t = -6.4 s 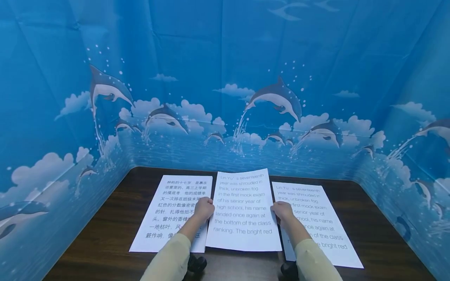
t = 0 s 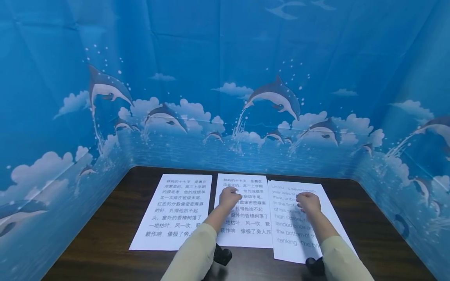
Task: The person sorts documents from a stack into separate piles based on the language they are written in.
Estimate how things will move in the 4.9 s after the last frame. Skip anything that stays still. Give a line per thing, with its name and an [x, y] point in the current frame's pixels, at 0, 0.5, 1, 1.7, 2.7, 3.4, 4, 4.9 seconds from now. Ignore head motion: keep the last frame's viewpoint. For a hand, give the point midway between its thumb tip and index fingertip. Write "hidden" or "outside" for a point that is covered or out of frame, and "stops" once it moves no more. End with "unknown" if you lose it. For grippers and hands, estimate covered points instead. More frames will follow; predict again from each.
white sheet with Chinese text: [243, 208] [243, 208] [243, 208] [243, 208] [239, 209] [238, 210] [238, 216] [240, 214]
left hand: [234, 193] [216, 192] [211, 195] [211, 198] [207, 201] stops
right hand: [294, 196] [278, 199] [262, 201] [261, 202] [261, 202] [263, 202] [261, 208] [264, 205]

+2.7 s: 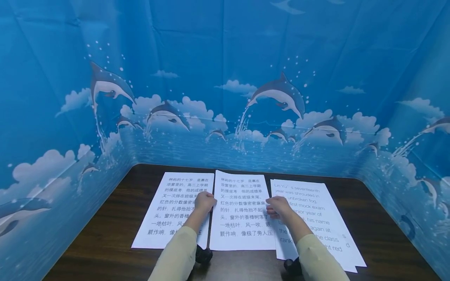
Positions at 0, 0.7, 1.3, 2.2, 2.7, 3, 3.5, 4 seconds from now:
white sheet with Chinese text: [242, 208] [241, 209] [240, 215] [242, 213] [243, 209] [242, 207] [239, 203] [230, 198]
left hand: [210, 199] [206, 201] [207, 201] [208, 200] [209, 198] [209, 196] [204, 192] [193, 189]
right hand: [264, 202] [265, 201] [264, 208] [267, 205] [268, 200] [267, 199] [263, 196] [255, 191]

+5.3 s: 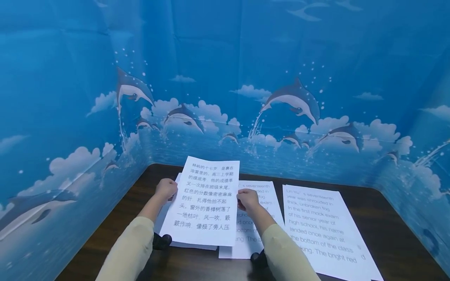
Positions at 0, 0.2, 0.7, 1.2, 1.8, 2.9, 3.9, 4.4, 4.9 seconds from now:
white sheet with Chinese text: [207, 199] [202, 200] [199, 202] [196, 205] [198, 208] [194, 206] stops
left hand: [172, 188] [168, 190] [164, 191] [164, 190] [164, 193] [182, 192] [226, 204] stops
right hand: [232, 194] [228, 195] [224, 197] [217, 201] [219, 205] [243, 198] [274, 199] [275, 200] [275, 207]

